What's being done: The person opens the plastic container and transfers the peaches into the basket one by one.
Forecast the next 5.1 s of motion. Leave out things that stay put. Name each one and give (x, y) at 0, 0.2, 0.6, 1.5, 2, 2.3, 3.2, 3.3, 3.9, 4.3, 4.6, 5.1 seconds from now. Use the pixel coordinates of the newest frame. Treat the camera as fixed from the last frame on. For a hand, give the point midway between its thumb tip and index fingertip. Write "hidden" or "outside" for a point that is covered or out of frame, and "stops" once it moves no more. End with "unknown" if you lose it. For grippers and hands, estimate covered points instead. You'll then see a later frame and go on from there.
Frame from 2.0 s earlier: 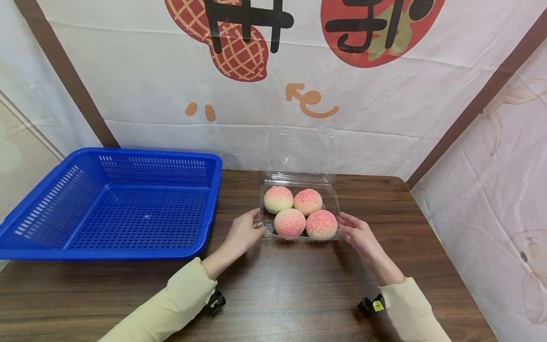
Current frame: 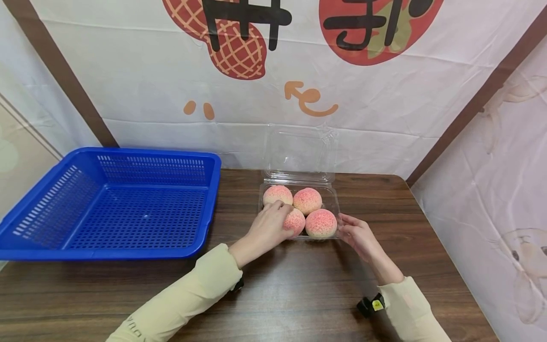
pink and cream peach: (291, 222) (291, 222) (291, 222) (291, 222) (291, 222) (291, 222) (292, 218) (292, 217) (293, 212) (291, 208) (291, 204) (291, 198)
left hand: (282, 220) (283, 219) (287, 218) (289, 220) (290, 222) (289, 222) (292, 213) (293, 212) (295, 208) (295, 204) (295, 202) (291, 195)

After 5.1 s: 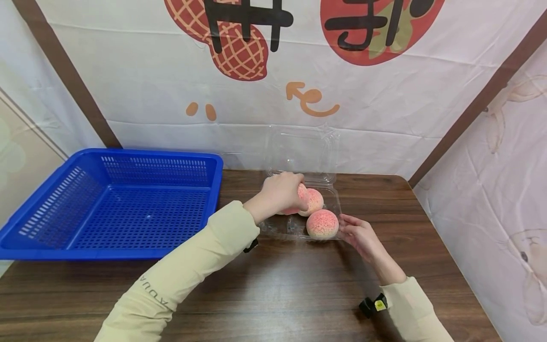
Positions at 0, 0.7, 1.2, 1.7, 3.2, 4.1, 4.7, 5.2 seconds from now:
pink and cream peach: (292, 199) (286, 189) (279, 184) (270, 180) (232, 164) (205, 159) (195, 164) (193, 169)
left hand: (293, 195) (286, 187) (281, 183) (271, 175) (231, 159) (206, 156) (196, 162) (193, 167)

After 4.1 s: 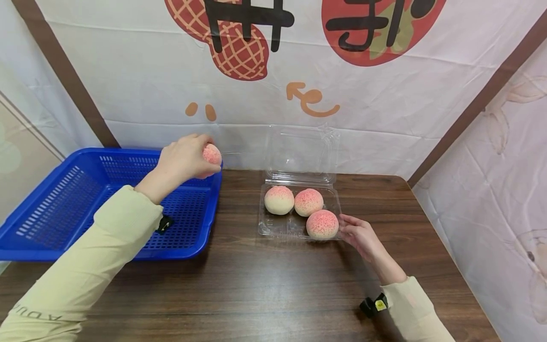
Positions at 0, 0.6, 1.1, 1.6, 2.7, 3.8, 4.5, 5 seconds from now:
pink and cream peach: (205, 160) (195, 164) (192, 169) (191, 177) hidden (180, 192) stops
left hand: (205, 156) (196, 162) (193, 168) (192, 175) unknown

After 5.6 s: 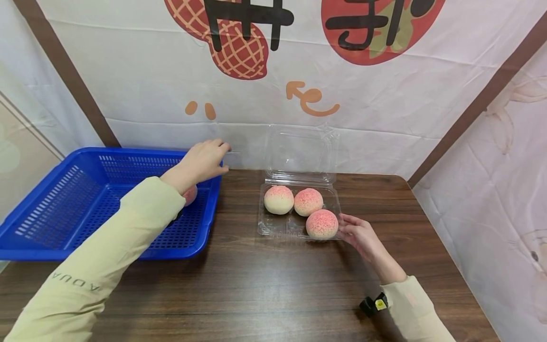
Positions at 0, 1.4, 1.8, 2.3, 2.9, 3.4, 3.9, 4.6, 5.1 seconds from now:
left hand: (218, 159) (249, 162) (254, 166) (261, 171) (268, 178) (272, 183) (275, 189) (276, 197) (276, 199)

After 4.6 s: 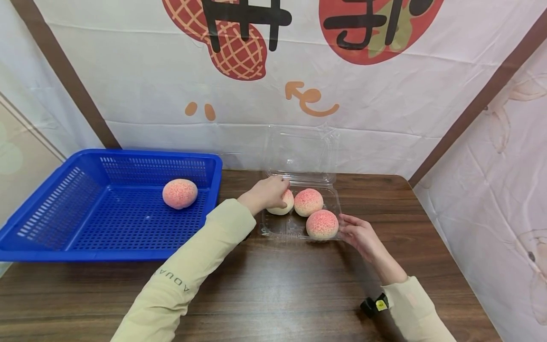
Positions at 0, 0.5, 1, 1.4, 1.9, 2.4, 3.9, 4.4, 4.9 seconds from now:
pink and cream peach: (279, 200) (279, 201) (278, 202) (279, 203) (279, 207) (279, 203) (279, 180) (274, 176) (272, 174)
left hand: (275, 197) (276, 199) (276, 202) (276, 204) (277, 209) (277, 205) (276, 184) (272, 179) (267, 178)

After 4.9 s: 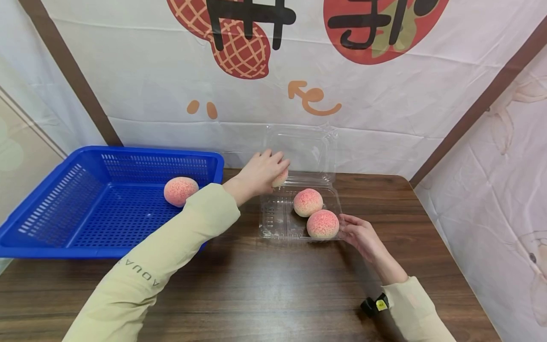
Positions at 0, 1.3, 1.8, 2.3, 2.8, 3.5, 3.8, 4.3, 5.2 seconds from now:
pink and cream peach: (273, 173) (263, 170) (256, 172) (250, 174) (244, 177) (230, 177) (222, 175) (211, 170) (190, 167)
left hand: (269, 178) (259, 175) (253, 176) (246, 178) (240, 181) (226, 180) (219, 179) (208, 173) (188, 169)

